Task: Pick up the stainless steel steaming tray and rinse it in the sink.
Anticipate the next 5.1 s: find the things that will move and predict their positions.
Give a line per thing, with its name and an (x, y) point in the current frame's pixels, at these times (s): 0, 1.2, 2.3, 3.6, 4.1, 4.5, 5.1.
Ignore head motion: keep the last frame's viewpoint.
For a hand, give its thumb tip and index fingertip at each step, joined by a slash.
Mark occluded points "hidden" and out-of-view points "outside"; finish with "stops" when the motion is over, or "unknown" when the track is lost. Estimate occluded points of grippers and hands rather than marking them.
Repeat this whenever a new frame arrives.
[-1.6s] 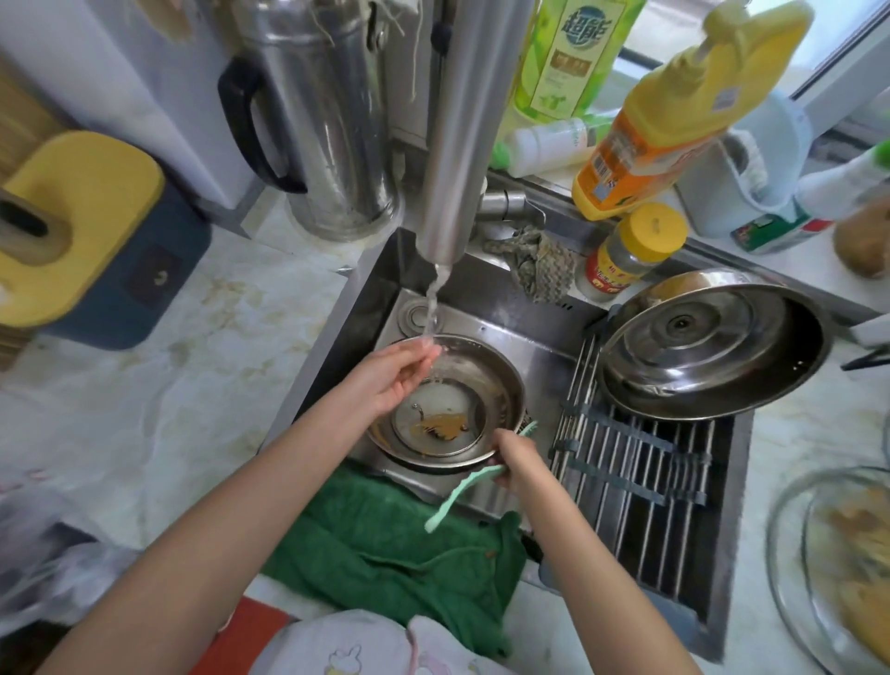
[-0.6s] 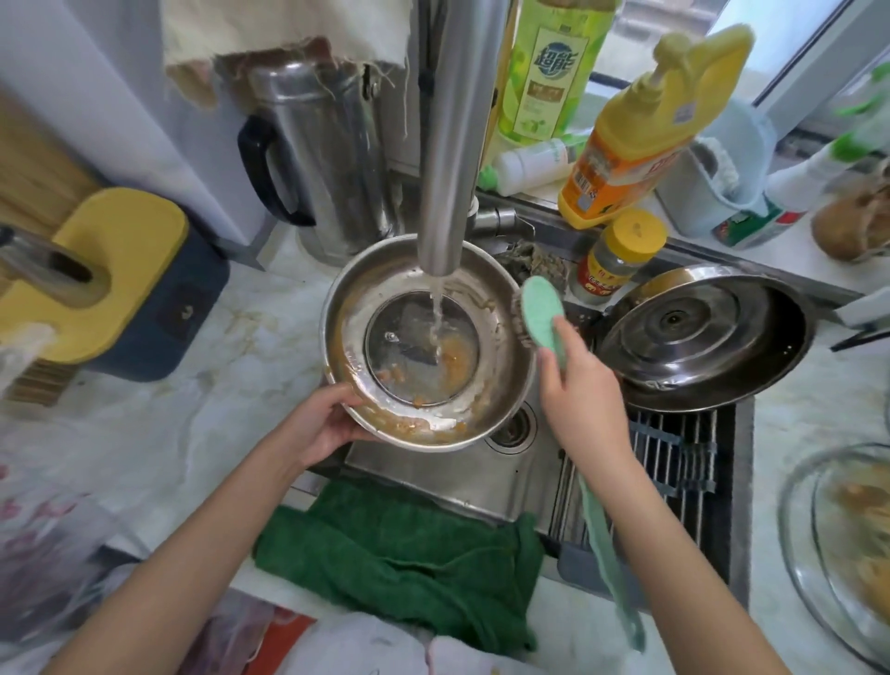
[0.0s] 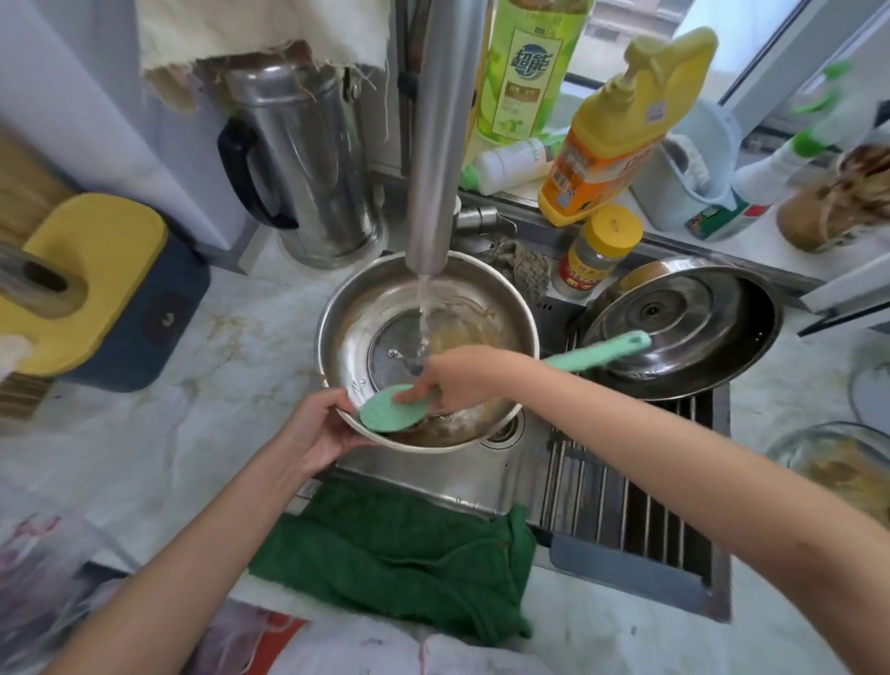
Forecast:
stainless steel lid with glass center: (426, 348) (449, 422) (400, 375) (411, 368) (402, 364) (397, 364) (419, 369)
mint green long-handled scrub brush: (508, 376) (401, 332) (550, 290) (489, 362) (463, 345) (458, 349) (412, 375)
left hand: (354, 412)/(378, 399) (359, 424)/(382, 418) (331, 408)/(349, 385) (357, 414)/(352, 354) (348, 410)/(338, 346) (342, 416)/(332, 352) (356, 423)/(361, 379)
right hand: (429, 397)/(395, 396) (390, 350)/(353, 368) (482, 346)/(480, 338) (465, 348)/(444, 309) (455, 344)/(433, 311) (450, 348)/(430, 316) (404, 372)/(370, 342)

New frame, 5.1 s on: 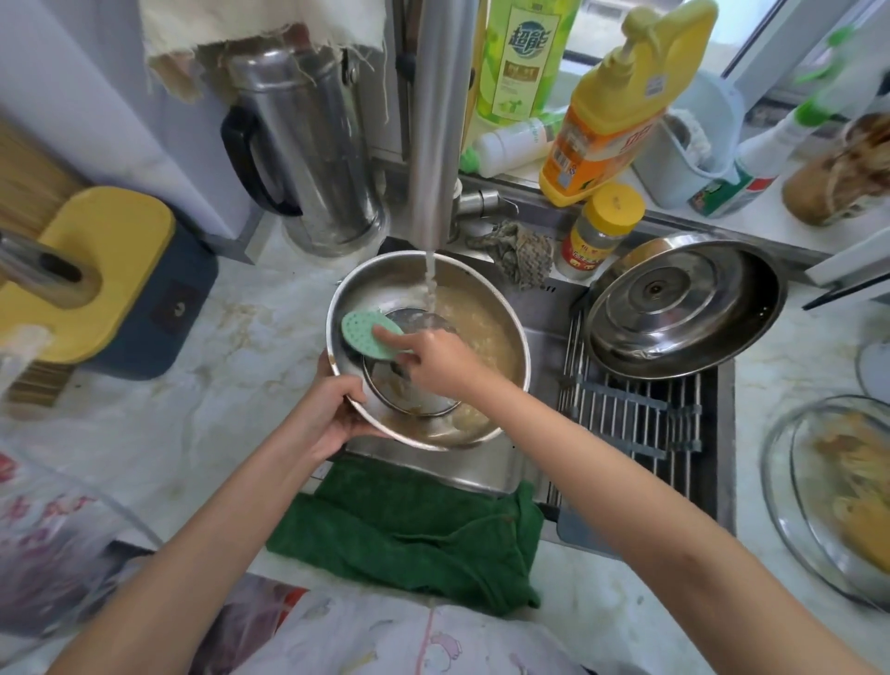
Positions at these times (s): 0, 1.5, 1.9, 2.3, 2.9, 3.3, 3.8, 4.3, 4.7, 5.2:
stainless steel lid with glass center: (424, 351) (414, 318) (403, 303) (410, 306) (405, 312) (396, 308) (392, 302) (399, 307) stops
mint green long-handled scrub brush: (417, 358) (490, 383) (575, 338) (454, 406) (486, 406) (523, 346) (511, 346) (475, 339) (534, 365) (446, 413)
left hand: (364, 403)/(368, 362) (356, 384)/(354, 340) (342, 377)/(335, 323) (359, 381)/(338, 311) (359, 381)/(332, 305) (346, 379)/(323, 303) (338, 377)/(319, 296) (347, 382)/(330, 301) (341, 383)/(318, 288) (360, 382)/(319, 305)
right hand: (410, 354)/(376, 326) (437, 379)/(391, 365) (487, 356)/(445, 361) (408, 392)/(379, 376) (428, 402)/(392, 386) (471, 367)/(428, 362) (462, 369)/(416, 362) (418, 367)/(377, 351) (471, 348)/(438, 306) (418, 402)/(381, 386)

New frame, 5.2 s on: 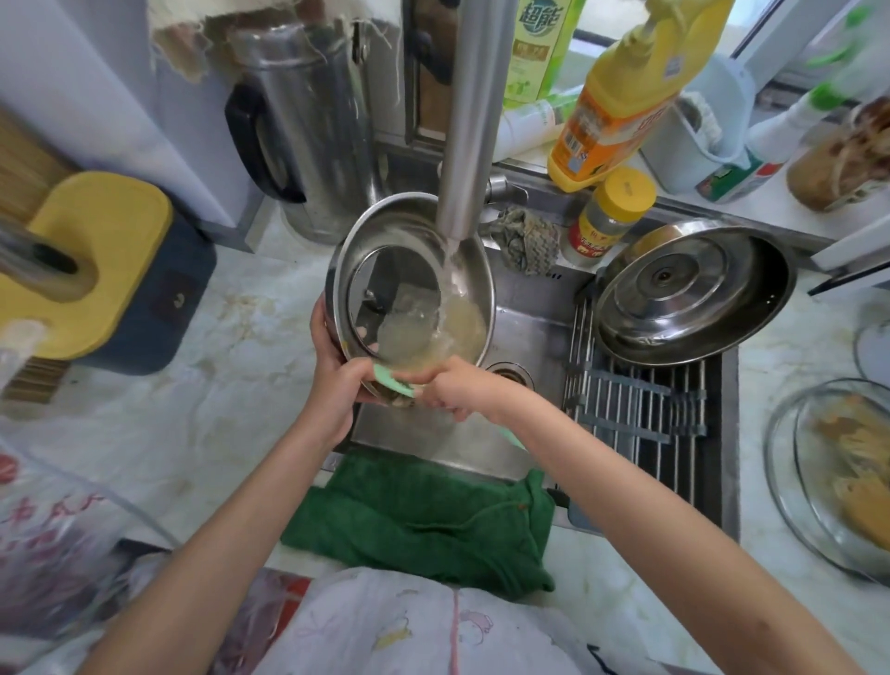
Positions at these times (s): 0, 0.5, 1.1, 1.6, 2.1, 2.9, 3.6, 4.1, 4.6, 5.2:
stainless steel lid with glass center: (407, 298) (403, 297) (408, 297) (420, 295) (406, 329) (429, 310) (528, 274) (594, 240) (530, 278) (427, 252)
mint green long-handled scrub brush: (459, 404) (559, 381) (496, 466) (474, 458) (540, 297) (558, 416) (626, 358) (726, 316) (672, 331) (602, 381)
left hand: (372, 374)/(328, 295) (368, 371)/(325, 295) (385, 359)/(336, 292) (392, 362)/(344, 290) (355, 382)/(331, 304) (377, 381)/(360, 319) (451, 382)/(420, 312) (435, 353)/(418, 314) (437, 319)/(441, 299) (371, 354)/(371, 320)
right hand: (431, 392)/(392, 377) (498, 353)/(476, 318) (446, 402)/(432, 376) (411, 389)/(396, 366) (478, 290)/(449, 267) (514, 357)/(559, 358) (643, 298)/(708, 243) (707, 328)/(827, 240) (668, 268)/(651, 252) (495, 331)/(505, 309)

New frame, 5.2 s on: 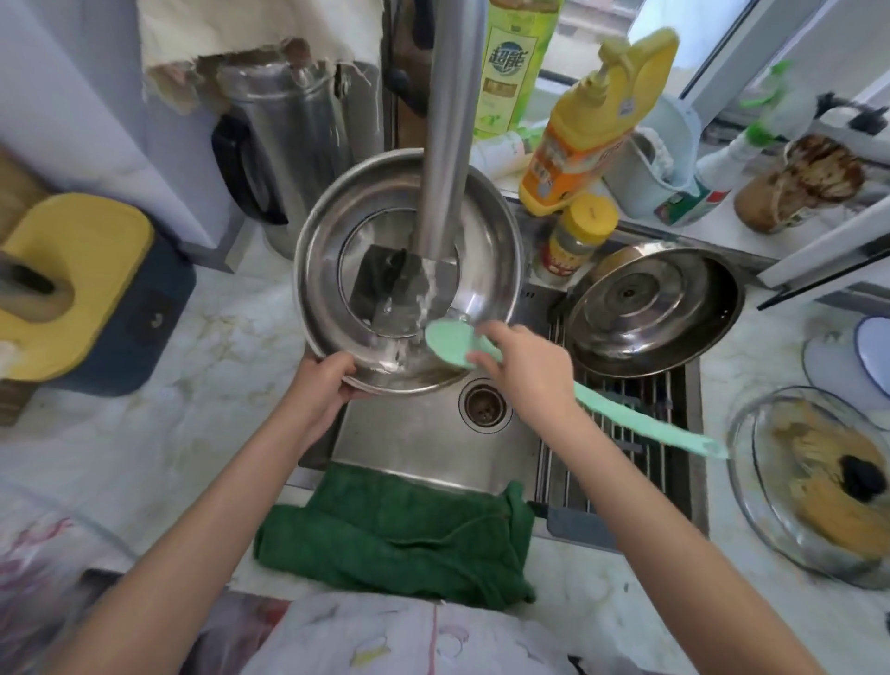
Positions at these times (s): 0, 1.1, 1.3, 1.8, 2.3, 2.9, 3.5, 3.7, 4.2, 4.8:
stainless steel lid with glass center: (406, 271) (412, 271) (395, 274) (380, 263) (396, 284) (384, 292) (398, 332) (394, 331) (398, 311) (405, 318)
mint green long-handled scrub brush: (573, 391) (498, 381) (574, 322) (549, 395) (564, 361) (537, 415) (559, 411) (563, 411) (465, 395) (451, 390)
left hand: (351, 370)/(352, 337) (347, 357)/(336, 314) (338, 361)/(324, 313) (344, 360)/(330, 318) (350, 370)/(334, 318) (344, 378)/(336, 337) (351, 399)/(347, 365) (340, 399)/(345, 365) (340, 389)/(350, 360) (350, 389)/(361, 360)
right hand: (471, 346)/(481, 325) (408, 373)/(405, 361) (474, 322)/(473, 313) (464, 351)/(470, 338) (488, 321)/(485, 314) (429, 384)/(430, 375) (456, 405)/(455, 398) (481, 357)/(488, 348) (397, 394)/(377, 368) (388, 389)/(371, 363)

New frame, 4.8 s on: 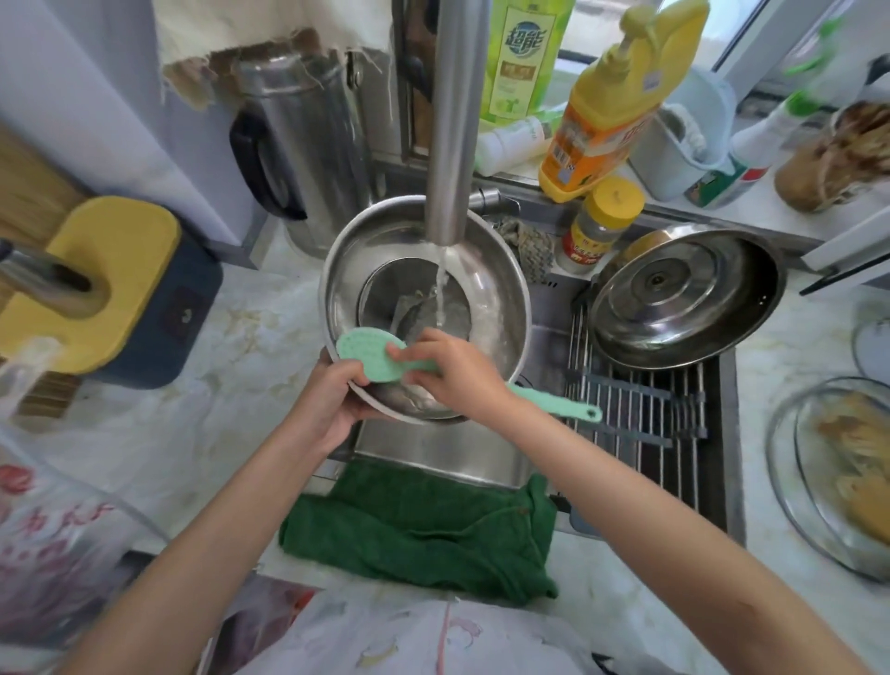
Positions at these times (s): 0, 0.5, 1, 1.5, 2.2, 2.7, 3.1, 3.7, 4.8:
stainless steel lid with glass center: (423, 309) (421, 323) (419, 330) (449, 359) (443, 342) (418, 334) (433, 372) (423, 332) (473, 300)
mint green long-handled scrub brush: (470, 381) (598, 281) (606, 352) (483, 299) (524, 321) (526, 324) (523, 263) (462, 421) (569, 382)
left hand: (369, 380)/(380, 351) (364, 389)/(376, 358) (364, 386)/(371, 353) (366, 404)/(395, 390) (360, 387)/(391, 372) (351, 386)/(373, 368) (366, 404)/(384, 388) (368, 380)/(367, 337) (399, 371)/(366, 340)
right hand: (407, 380)/(389, 355) (519, 278)/(492, 254) (509, 378)/(503, 368) (431, 331)/(404, 318) (449, 302)/(437, 287) (476, 376)/(447, 374) (463, 307)/(438, 287) (421, 410)/(411, 400) (571, 321)/(564, 315)

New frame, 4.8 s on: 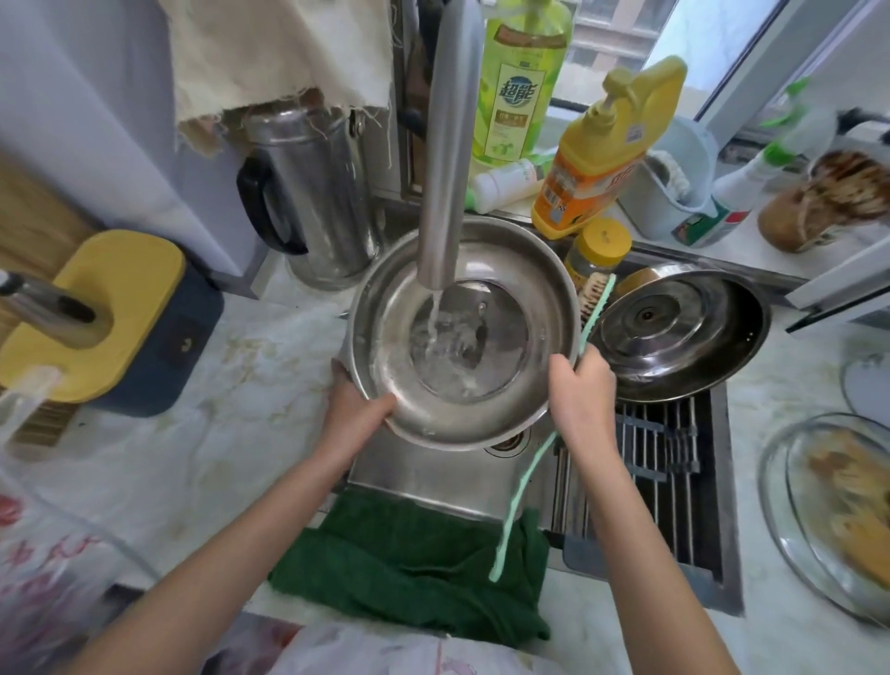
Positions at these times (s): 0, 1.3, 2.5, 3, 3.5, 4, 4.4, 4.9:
stainless steel lid with glass center: (466, 334) (509, 382) (435, 404) (435, 407) (430, 423) (499, 371) (479, 393) (426, 395)
mint green long-handled scrub brush: (559, 418) (611, 437) (545, 466) (544, 477) (549, 498) (558, 429) (573, 424) (437, 398)
left hand: (393, 403)/(361, 371) (420, 364)/(405, 394) (434, 422)/(469, 388) (426, 406)/(453, 358) (446, 406)/(475, 387) (508, 457)/(507, 461) (439, 371)/(455, 389) (358, 367)/(387, 387)
right hand: (560, 357)/(554, 351) (599, 359)/(609, 371) (529, 411)/(533, 404) (529, 420)/(532, 414) (528, 440)/(528, 432) (567, 357)/(578, 364) (551, 322)/(542, 369) (421, 384)/(425, 349)

